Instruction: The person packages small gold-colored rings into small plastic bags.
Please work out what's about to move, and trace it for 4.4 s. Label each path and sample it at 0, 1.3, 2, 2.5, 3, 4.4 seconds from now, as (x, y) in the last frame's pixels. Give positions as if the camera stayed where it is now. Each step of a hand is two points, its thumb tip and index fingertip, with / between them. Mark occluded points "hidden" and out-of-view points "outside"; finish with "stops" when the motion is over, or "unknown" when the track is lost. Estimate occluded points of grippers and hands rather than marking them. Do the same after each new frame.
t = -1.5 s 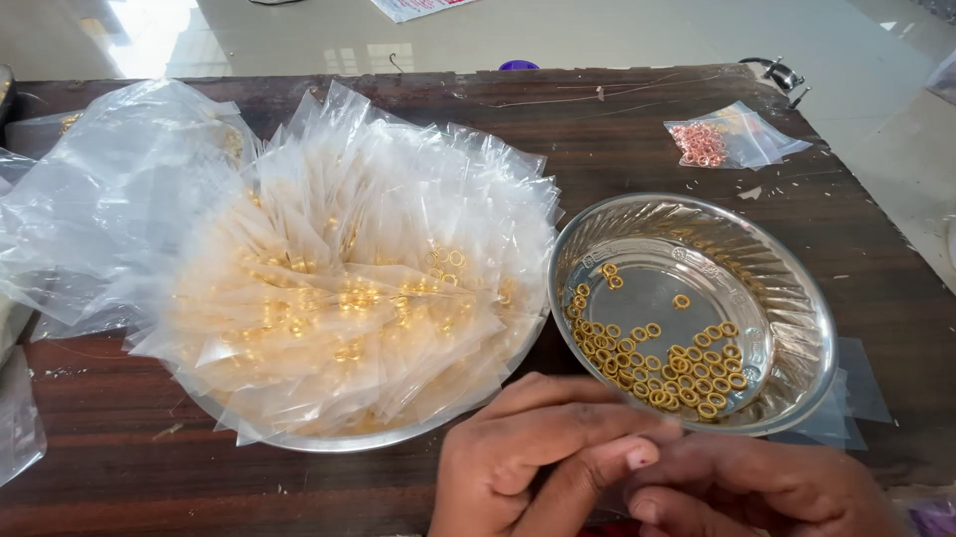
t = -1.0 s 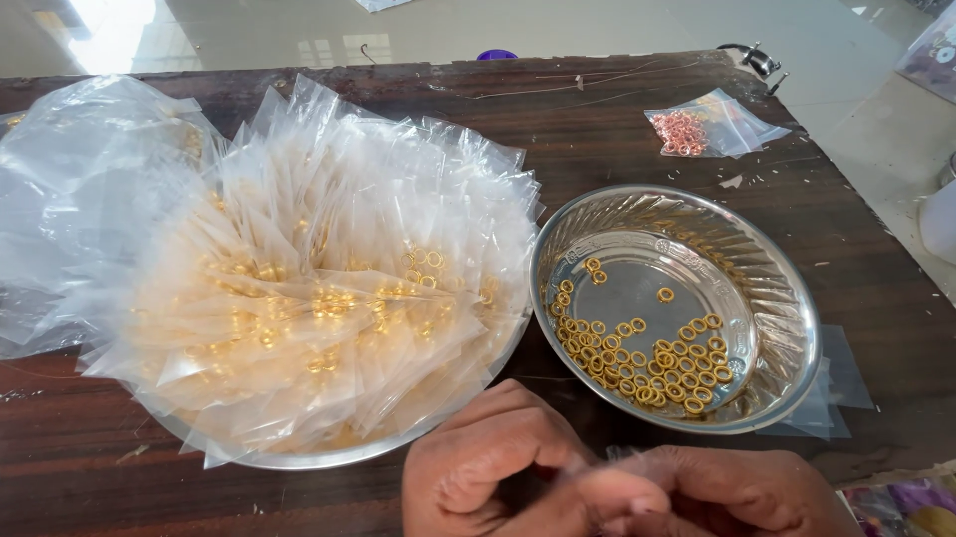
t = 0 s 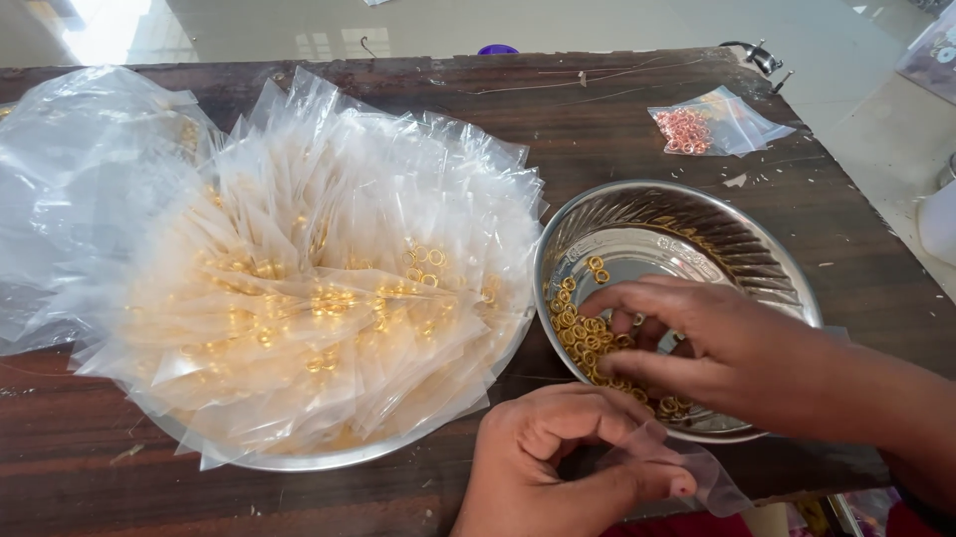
small clear plastic bag: (680, 470) (599, 399) (602, 402) (606, 405) (609, 411) (647, 377)
bunch of small gold rings: hidden (709, 277) (677, 279) (679, 288) (674, 282) (791, 269)
left hand: (669, 488)/(659, 468) (594, 392)/(622, 375) (595, 397)/(623, 379) (600, 402)/(626, 384) (604, 409)/(631, 390) (617, 378)/(606, 372)
right hand: (614, 369)/(589, 316) (707, 246)/(666, 272) (703, 263)/(657, 270) (694, 265)/(654, 268) (689, 269)/(654, 264) (755, 313)/(733, 304)

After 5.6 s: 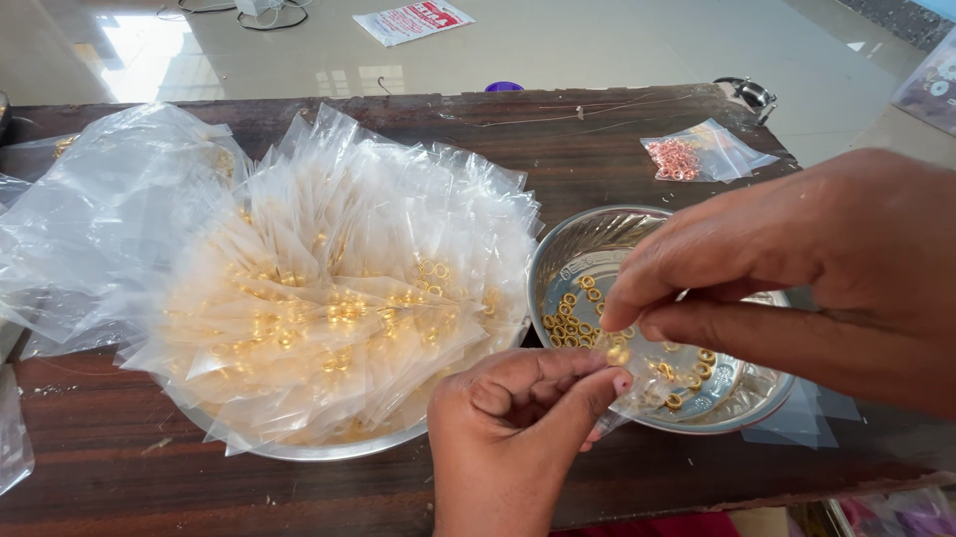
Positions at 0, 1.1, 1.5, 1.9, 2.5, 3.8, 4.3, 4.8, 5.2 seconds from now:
small clear plastic bag: (642, 376) (643, 350) (669, 366) (657, 381) (627, 379) (431, 373) hidden hidden hidden
small clear plastic bag: hidden hidden hidden hidden hidden hidden hidden (882, 336) (681, 450)
bunch of small gold rings: (635, 351) (654, 370) (666, 391) (656, 401) (615, 400) hidden hidden hidden hidden
left hand: (616, 380)/(607, 362) (594, 366)/(599, 358) (602, 393)/(613, 390) (593, 403)/(598, 397) (554, 395)/(566, 385) (411, 376)/(395, 345) (427, 428)/(399, 347) (592, 446)/(585, 408) (666, 437)/(663, 393)
right hand: (661, 334)/(621, 325) (727, 389)/(702, 365) (751, 370)/(741, 348) (703, 345)/(685, 326) (671, 354)/(648, 285) (424, 486)/(426, 394) (860, 362)/(869, 338) (910, 350)/(923, 314) (721, 462)/(754, 307)

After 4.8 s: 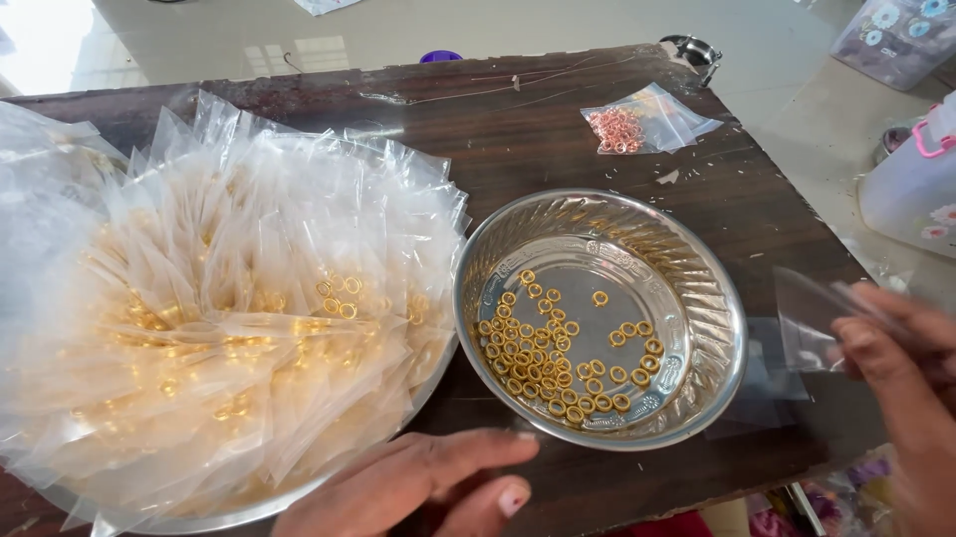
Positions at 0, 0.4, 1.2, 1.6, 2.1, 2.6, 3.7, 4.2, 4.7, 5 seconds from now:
small clear plastic bag: (822, 321) (607, 488) (611, 463) (611, 458) (602, 458) (606, 463) (539, 458) (545, 437) (565, 429) (534, 437)
bunch of small gold rings: hidden hidden hidden hidden (535, 353) (610, 281) hidden (683, 302) (663, 372) (614, 398)
left hand: (516, 483)/(507, 440) (586, 483)/(583, 428) (558, 525)/(549, 449) (554, 464)/(553, 448) (560, 462)/(556, 447) (556, 466)/(555, 452) (537, 484)/(517, 474) (527, 464)/(506, 464) (521, 455)/(500, 458) (518, 455)/(496, 455)
right hand: (849, 335)/(861, 295) (655, 488)/(684, 314) (606, 523)/(606, 348) (581, 303)/(585, 256) (528, 385)/(526, 358) (598, 246)/(585, 277) (608, 426)/(603, 409) (660, 331)/(642, 315) (624, 413)/(599, 404) (572, 442)/(548, 437)

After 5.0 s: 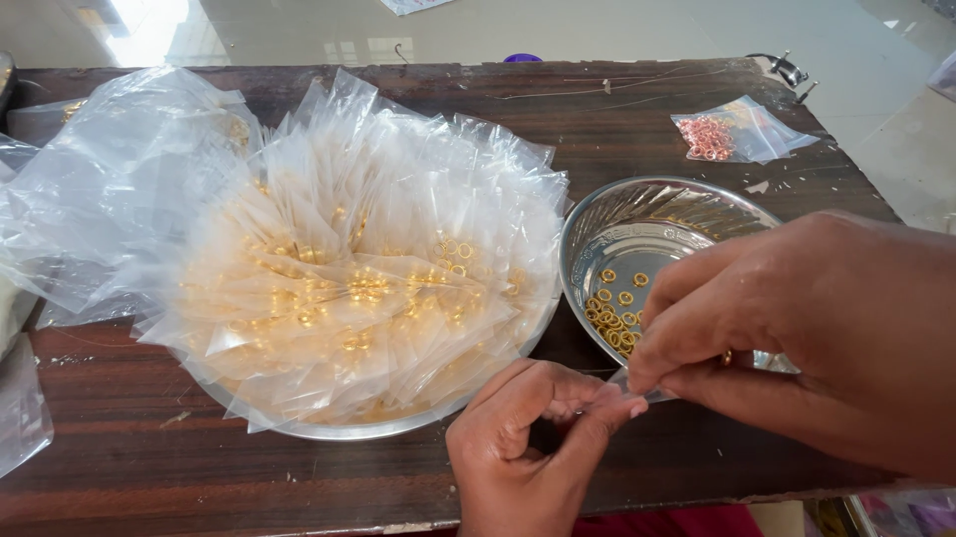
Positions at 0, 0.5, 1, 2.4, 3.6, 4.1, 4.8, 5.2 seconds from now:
small clear plastic bag: (642, 388) (645, 385) (641, 387) (482, 359) hidden hidden hidden hidden
small clear plastic bag: hidden hidden hidden hidden (854, 361) (720, 450) (747, 487) (732, 493)
bunch of small gold rings: (726, 358) (670, 373) (637, 384) hidden hidden hidden hidden hidden
left hand: (625, 403)/(606, 399) (621, 407)/(608, 395) (630, 415)/(615, 374) (442, 333)/(466, 303) (593, 395)/(610, 390) (716, 457)/(722, 428) (694, 462)/(708, 453) (699, 473)/(673, 484)
right hand: (681, 394)/(655, 390) (674, 372)/(647, 373) (661, 363)/(622, 364) (514, 423)/(484, 365) (849, 348)/(855, 325) (751, 436)/(763, 396) (734, 512)/(739, 371) outside/(687, 405)

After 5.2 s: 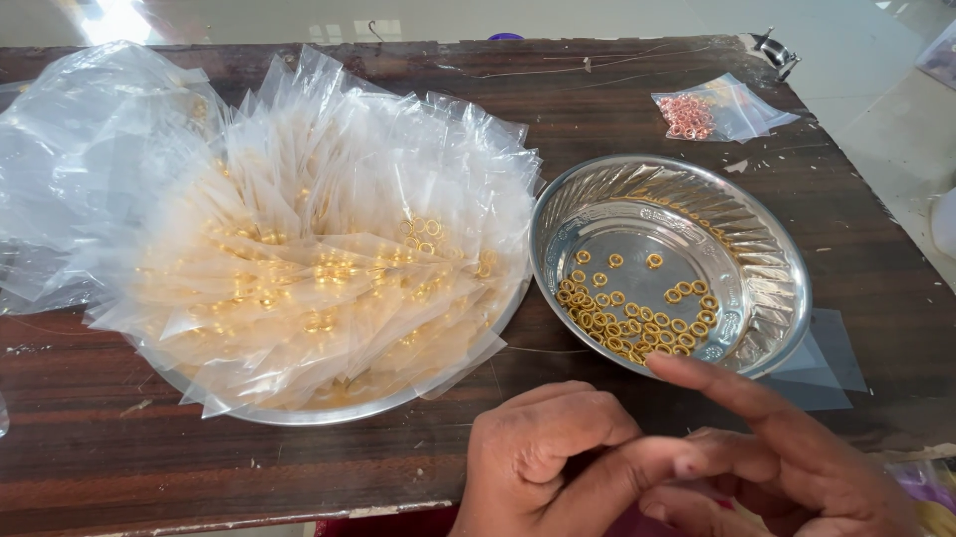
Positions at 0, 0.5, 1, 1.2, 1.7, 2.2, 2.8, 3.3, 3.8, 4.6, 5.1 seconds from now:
small clear plastic bag: (702, 480) (659, 460) (666, 444) (661, 458) (674, 436) (704, 444) (661, 459) (663, 427) (687, 403) (683, 408) (663, 405)
bunch of small gold rings: hidden hidden hidden hidden hidden hidden hidden hidden hidden (585, 326) (654, 263)
left hand: (666, 460)/(641, 472) (623, 425)/(650, 414) (622, 423)/(632, 399) (633, 429)/(632, 419) (636, 428)/(629, 421) (652, 440)/(661, 426) (656, 439)/(657, 434) (627, 423)/(629, 412) (648, 415)/(643, 402) stops
right hand: outside/(663, 393) (695, 490)/(687, 356) (716, 439)/(729, 334) (697, 465)/(707, 344) (715, 449)/(733, 337) (722, 445)/(768, 327) (692, 498)/(698, 346) (798, 331)/(821, 251) (597, 330)/(590, 268) (595, 339)/(583, 338) (667, 266)/(648, 265)

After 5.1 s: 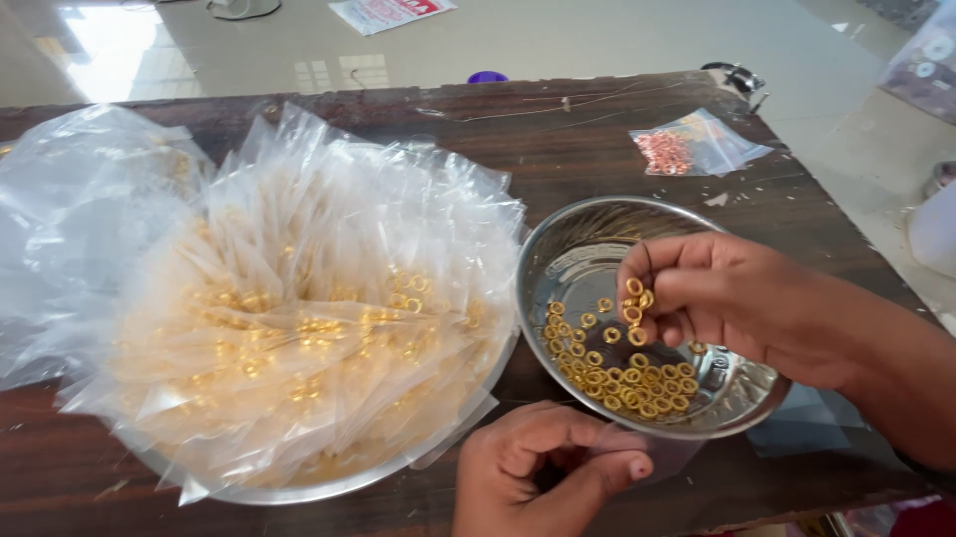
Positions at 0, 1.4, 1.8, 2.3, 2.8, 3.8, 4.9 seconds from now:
small clear plastic bag: (654, 455) (652, 461) (647, 430) (639, 434) (630, 455) (631, 451) (648, 468)
bunch of small gold rings: (636, 304) (669, 313) (791, 306) hidden hidden (665, 415) (653, 469)
left hand: (636, 469)/(631, 450) (620, 452)/(624, 439) (613, 445)/(605, 438) (619, 448)/(604, 433) (615, 460)/(602, 438) (618, 460)/(606, 437) (629, 494)/(607, 404)
right hand: (650, 308)/(630, 306) (686, 293)/(659, 292) (775, 346)/(742, 333) (693, 423)/(660, 423) (680, 428)/(657, 429) (696, 422)/(665, 435) (661, 449)/(587, 410)

